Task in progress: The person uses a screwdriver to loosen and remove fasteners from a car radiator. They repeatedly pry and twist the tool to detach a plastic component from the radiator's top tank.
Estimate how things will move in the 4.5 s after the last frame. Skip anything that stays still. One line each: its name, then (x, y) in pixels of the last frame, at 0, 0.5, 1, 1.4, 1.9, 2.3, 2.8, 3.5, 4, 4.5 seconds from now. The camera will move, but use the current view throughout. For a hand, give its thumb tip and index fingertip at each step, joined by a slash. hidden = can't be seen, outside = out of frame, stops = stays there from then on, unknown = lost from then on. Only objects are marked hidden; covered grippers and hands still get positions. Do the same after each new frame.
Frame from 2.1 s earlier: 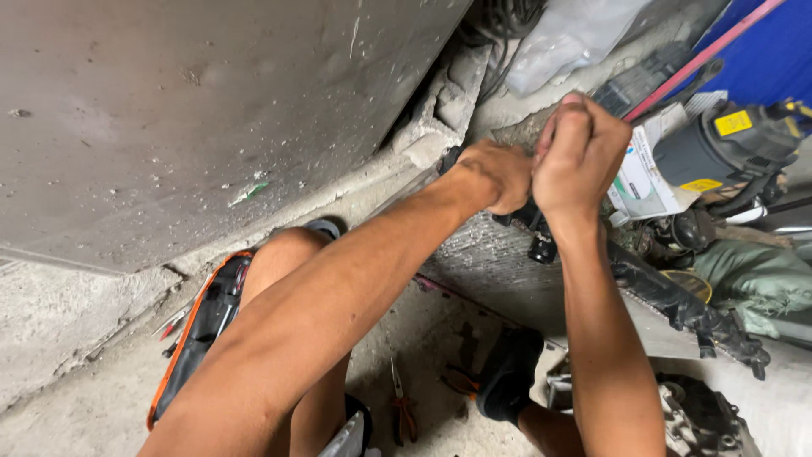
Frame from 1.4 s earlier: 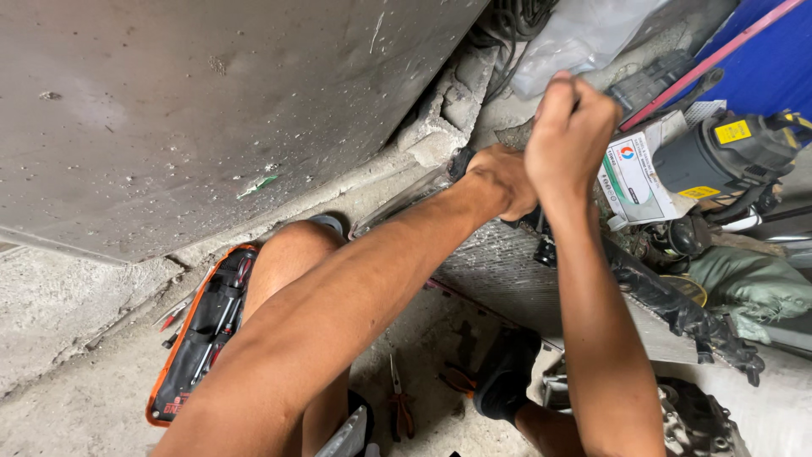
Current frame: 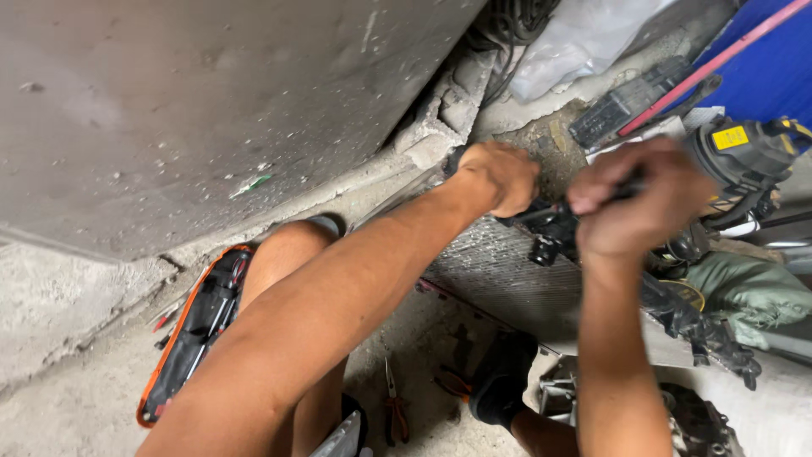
car radiator with black top tank: (546, 279) (549, 273) (587, 279) (584, 286) (574, 280) (580, 282) (567, 281) (558, 284) (569, 283) (576, 285)
black and red screwdriver: (615, 193) (610, 281) (524, 302) (546, 319) (567, 318) (529, 351) (528, 316) (546, 316) (542, 313) (537, 312)
left hand: (516, 195)/(516, 186) (536, 181)/(509, 176) (539, 164)/(506, 157) (542, 164)/(511, 158) (542, 158)/(510, 153) (535, 159)/(509, 152) (531, 159)/(510, 148) (528, 160)/(505, 149) (536, 163)/(505, 155) (533, 164)/(495, 157)
right hand: (668, 143)/(618, 175) (580, 283)/(593, 313) (510, 310)/(523, 315) (548, 338)/(547, 327) (564, 328)/(568, 313) (535, 366)/(535, 355) (535, 324)/(530, 314) (544, 330)/(546, 316) (539, 328)/(539, 309) (534, 325)/(536, 298)

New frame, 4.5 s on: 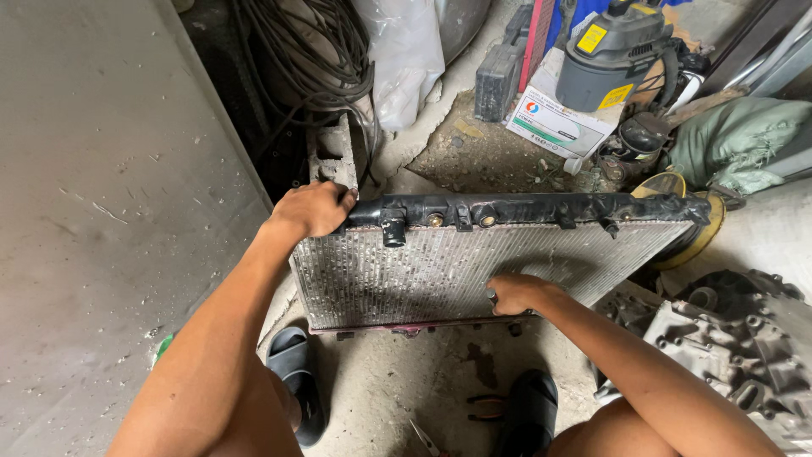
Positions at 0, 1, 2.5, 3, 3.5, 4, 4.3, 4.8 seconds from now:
car radiator with black top tank: (476, 260) (481, 259) (454, 266) (474, 255) (476, 255) (479, 252) (484, 258) (483, 264)
black and red screwdriver: (494, 298) (489, 300) (417, 152) (376, 172) (391, 171) (386, 174) (372, 161) (372, 174)
left hand: (354, 193)/(336, 205) (352, 194)/(339, 196) (357, 188)/(332, 187) (356, 194)/(337, 197) (357, 196)/(335, 201) (355, 190)/(333, 203) stops
right hand: (495, 313)/(488, 286) (495, 315)/(488, 297) (458, 69)/(430, 117) (390, 124)/(366, 142) (411, 127)/(393, 163) (413, 105)/(397, 140) (384, 82)/(375, 114) (386, 94)/(375, 132)

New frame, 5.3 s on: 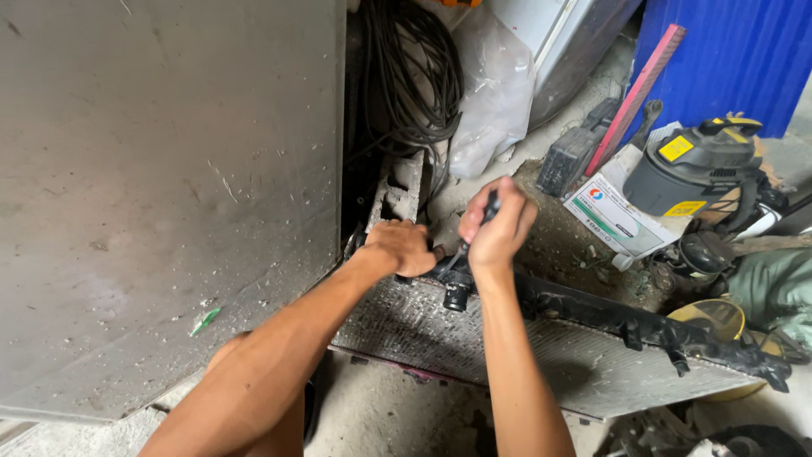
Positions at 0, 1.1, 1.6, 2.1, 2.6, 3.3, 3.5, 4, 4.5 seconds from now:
black and red screwdriver: (476, 228) (472, 223) (475, 230) (457, 238) (470, 215) (476, 223) (485, 212) (483, 233) (472, 217)
left hand: (447, 250)/(415, 242) (453, 235)/(414, 246) (449, 236)/(415, 243) (432, 247)/(412, 248) (433, 241)/(418, 237) (433, 239)/(416, 242) (434, 237)/(416, 237) (435, 237)/(419, 237) (433, 245)/(415, 239)
right hand: (511, 181)/(487, 206) (498, 177)/(471, 205) (517, 174)/(494, 200) (485, 167)/(471, 192) (443, 189)/(453, 225) (490, 162)/(495, 184) (482, 175)/(478, 201) (488, 185)/(479, 201) (471, 158)/(475, 179)

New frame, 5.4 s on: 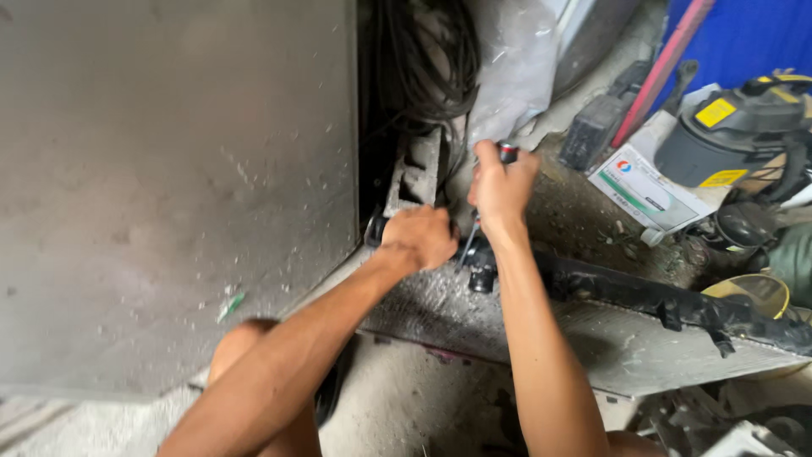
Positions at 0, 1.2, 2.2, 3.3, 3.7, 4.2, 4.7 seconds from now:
car radiator with black top tank: (558, 324) (567, 322) (580, 325) (577, 327) (569, 332) (573, 326) (577, 323)
black and red screwdriver: (480, 209) (483, 209) (494, 199) (497, 209) (479, 215) (510, 225) (498, 199)
right hand: (481, 143)/(484, 166) (487, 139)/(486, 165) (505, 130)/(509, 150) (510, 139)/(512, 164) (482, 151)/(485, 177) (509, 179)/(513, 206) (507, 127)/(514, 150)

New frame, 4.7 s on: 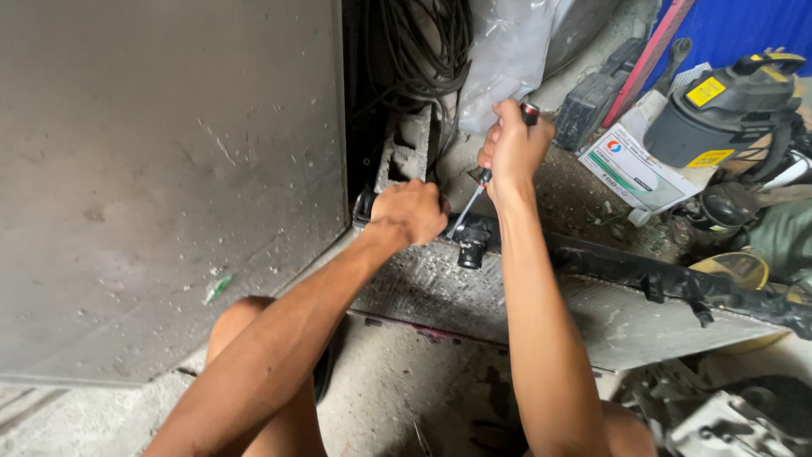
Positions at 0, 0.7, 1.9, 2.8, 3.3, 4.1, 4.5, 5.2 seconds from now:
car radiator with black top tank: (565, 298) (562, 301) (565, 301) (559, 299) (545, 298) (538, 303) (539, 306) (542, 319)
black and red screwdriver: (488, 175) (469, 178) (487, 189) (476, 190) (432, 168) (475, 215) (496, 197) (506, 160)
left hand: (444, 202)/(427, 206) (442, 207)/(429, 200) (453, 193)/(437, 207) (467, 220)/(458, 213) (472, 155)/(457, 185) (516, 187)/(489, 221) (536, 171)/(514, 197) (538, 143)/(521, 158)
right hand: (499, 100)/(505, 124) (473, 105)/(475, 130) (498, 113)/(498, 149) (533, 179)/(548, 203) (532, 218)/(547, 239) (532, 221)/(547, 254) (532, 225)/(548, 250) (465, 256)/(487, 244)

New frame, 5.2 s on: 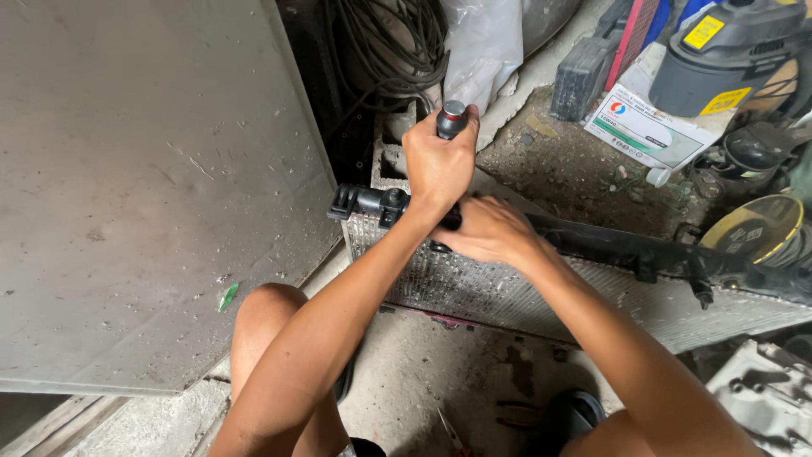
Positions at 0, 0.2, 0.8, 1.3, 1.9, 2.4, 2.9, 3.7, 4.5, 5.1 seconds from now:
car radiator with black top tank: (527, 282) (508, 277) (515, 280) (515, 289) (510, 297) (502, 297) (502, 299) (494, 292) (500, 299) (502, 303)
black and red screwdriver: (450, 129) (451, 123) (464, 148) (456, 150) (453, 151) (457, 191) (472, 136) (461, 110) (467, 158) (458, 158)
left hand: (474, 107)/(466, 125) (474, 106)/(470, 125) (470, 132)/(465, 133) (478, 137)/(477, 154) (475, 143)/(475, 153) (482, 174)/(471, 191) (488, 138)/(490, 137) (471, 114)/(470, 132) (486, 158)/(487, 155) (477, 159)/(483, 152)
right hand: (441, 231)/(465, 218) (433, 230)/(450, 225) (427, 243)/(445, 227) (455, 238)/(458, 232) (457, 241)/(459, 236) (442, 238)/(446, 218) (452, 243)/(458, 235) (433, 230)/(450, 215) (444, 245)/(454, 229) (452, 252)/(458, 242)

